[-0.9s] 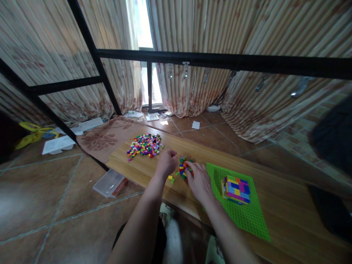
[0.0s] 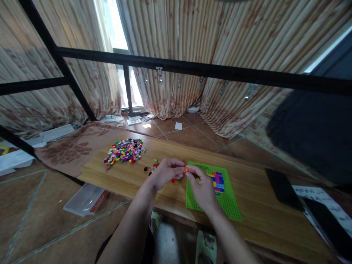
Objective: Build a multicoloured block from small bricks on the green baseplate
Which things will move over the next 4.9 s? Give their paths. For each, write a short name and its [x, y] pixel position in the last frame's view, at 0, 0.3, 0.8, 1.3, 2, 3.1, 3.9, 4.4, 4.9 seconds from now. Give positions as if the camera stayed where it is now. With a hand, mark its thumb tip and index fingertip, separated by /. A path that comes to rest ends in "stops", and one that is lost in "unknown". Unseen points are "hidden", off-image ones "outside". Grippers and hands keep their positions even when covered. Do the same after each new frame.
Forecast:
small orange brick: [186, 169] [207, 178] [223, 183] [223, 183] hidden hidden hidden hidden hidden
left hand: [188, 170]/[186, 168] [207, 178]/[205, 176] [207, 174]/[205, 170] [210, 176]/[207, 170] [217, 182]/[210, 173] unknown
right hand: [187, 173]/[184, 168] [211, 180]/[206, 177] [225, 185]/[219, 182] [224, 185]/[219, 182] [222, 185]/[218, 185] [225, 177]/[221, 175] [176, 180]/[174, 176] [174, 181]/[172, 180] [184, 176]/[179, 173]

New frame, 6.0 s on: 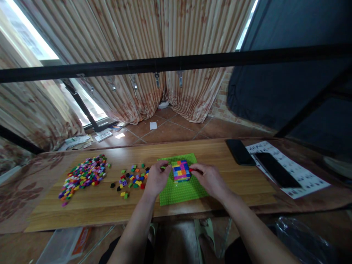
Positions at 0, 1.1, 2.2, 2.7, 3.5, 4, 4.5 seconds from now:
small red brick: [142, 186] [142, 186] [142, 186] [142, 186] [171, 174] [179, 173] [188, 172]
left hand: [171, 166]/[171, 164] [184, 168]/[176, 159] [150, 165]/[150, 162] [141, 189]/[145, 187] [173, 177]/[172, 170] [179, 175]/[179, 168] [170, 170]/[170, 169]
right hand: [192, 171]/[188, 170] [190, 168]/[189, 169] [192, 160]/[193, 163] [190, 160]/[191, 163] [177, 175]/[172, 172] [185, 171]/[182, 173] [189, 172]/[187, 173]

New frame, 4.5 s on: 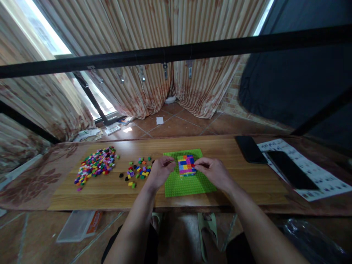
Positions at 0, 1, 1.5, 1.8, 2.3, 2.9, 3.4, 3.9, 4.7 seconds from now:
small green brick: [158, 176] [158, 176] [158, 176] [158, 176] [158, 176] [169, 172] [182, 168] [190, 168] hidden
left hand: [176, 163]/[175, 162] [180, 166]/[180, 167] [173, 162]/[174, 163] [150, 152]/[150, 153] [118, 151]/[121, 152] [133, 154]/[134, 153] [164, 161]/[166, 163] [174, 167]/[178, 170] [177, 172]/[180, 176]
right hand: [195, 166]/[193, 167] [193, 166]/[194, 165] [201, 157]/[203, 158] [200, 155]/[200, 158] [161, 182]/[158, 183] [155, 180]/[151, 183] [182, 168]/[180, 167] [189, 170]/[187, 168] [182, 171]/[180, 172]

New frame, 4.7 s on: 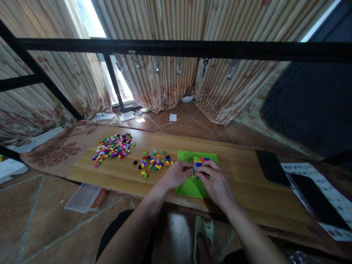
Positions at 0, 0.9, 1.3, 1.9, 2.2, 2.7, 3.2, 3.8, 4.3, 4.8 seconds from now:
small yellow brick: hidden hidden hidden hidden hidden hidden hidden [210, 171] [202, 169] [202, 168]
left hand: [192, 172]/[194, 177] [196, 169]/[197, 171] [196, 168]/[197, 171] [162, 157]/[162, 160] [154, 163]/[156, 163] [159, 169]/[161, 166] [196, 177]/[194, 179] [191, 164]/[190, 169] [202, 169]/[197, 169] [203, 170]/[196, 167]
right hand: [197, 172]/[195, 173] [199, 172]/[198, 175] [201, 171]/[199, 173] [210, 165]/[207, 165] [207, 166]/[204, 166] [206, 166]/[204, 167] [194, 178]/[190, 176] [211, 172]/[209, 173] [204, 172]/[201, 172] [203, 171]/[202, 172]

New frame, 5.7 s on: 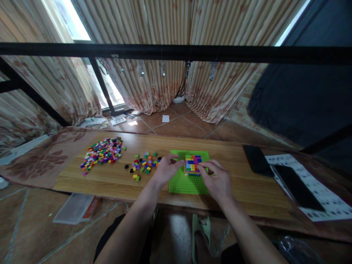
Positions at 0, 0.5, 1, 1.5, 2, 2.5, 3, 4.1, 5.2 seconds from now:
left hand: [183, 162]/[180, 159] [148, 162]/[150, 162] [157, 167]/[158, 164] [166, 166]/[167, 167] [196, 177]/[190, 180] [205, 186]/[197, 192] [183, 162]/[179, 169] [197, 169]/[187, 162] [196, 166]/[188, 154]
right hand: [201, 166]/[198, 167] [206, 162]/[205, 163] [201, 164]/[200, 165] [198, 165]/[195, 166] [191, 178]/[187, 176] [199, 187]/[195, 190] [203, 172]/[200, 171] [200, 171]/[198, 172] [199, 166]/[198, 158]

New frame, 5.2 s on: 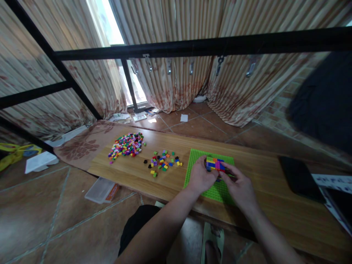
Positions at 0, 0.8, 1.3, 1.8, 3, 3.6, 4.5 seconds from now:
small red brick: hidden hidden hidden hidden [209, 165] [240, 166] [221, 172]
left hand: [216, 171]/[208, 156] [169, 150]/[170, 147] [156, 157]/[155, 157] [154, 158]/[155, 156] [208, 162]/[205, 161] [208, 160]/[205, 161] [211, 168]/[210, 164]
right hand: [220, 171]/[219, 163] [235, 165]/[231, 162] [229, 166]/[226, 164] [229, 166]/[226, 164] [212, 170]/[211, 162] [242, 169]/[232, 162] [224, 173]/[220, 176]

